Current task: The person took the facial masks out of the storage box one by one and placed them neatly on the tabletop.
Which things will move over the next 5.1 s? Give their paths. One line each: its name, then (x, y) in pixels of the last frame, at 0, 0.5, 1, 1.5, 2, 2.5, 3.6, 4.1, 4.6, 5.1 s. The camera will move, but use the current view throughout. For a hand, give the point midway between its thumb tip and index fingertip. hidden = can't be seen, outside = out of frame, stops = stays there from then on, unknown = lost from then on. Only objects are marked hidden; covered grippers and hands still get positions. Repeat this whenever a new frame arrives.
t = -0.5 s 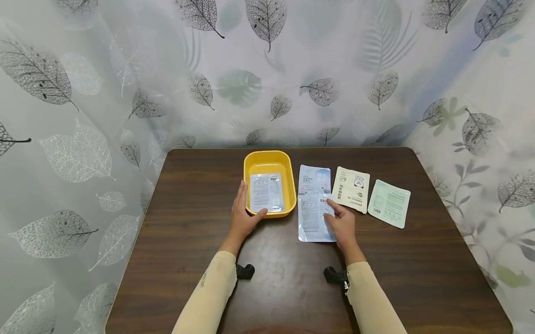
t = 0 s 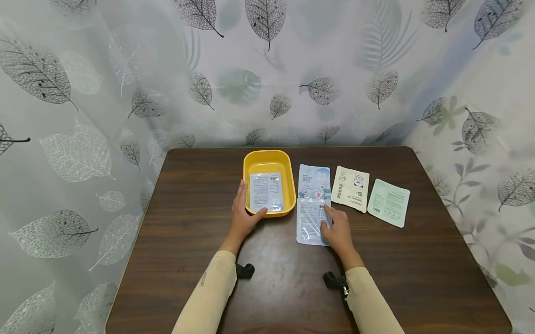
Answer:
light blue facial mask packet: (266, 192) (266, 192) (266, 192) (266, 192) (266, 192) (266, 192) (263, 189) (261, 189) (262, 184) (283, 163)
right hand: (327, 213) (323, 216) (324, 216) (347, 192) (328, 149) (277, 161) (268, 175) (264, 179) (269, 173) (294, 153)

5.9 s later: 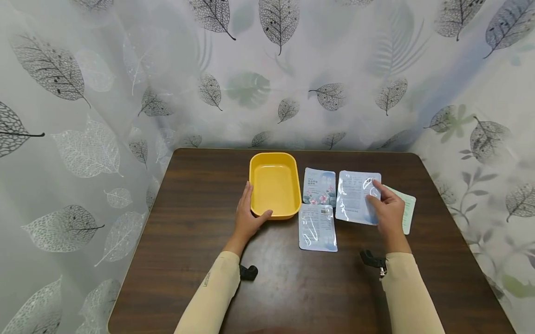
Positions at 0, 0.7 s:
light blue facial mask packet: (358, 198) (357, 234)
right hand: (372, 188) (369, 227)

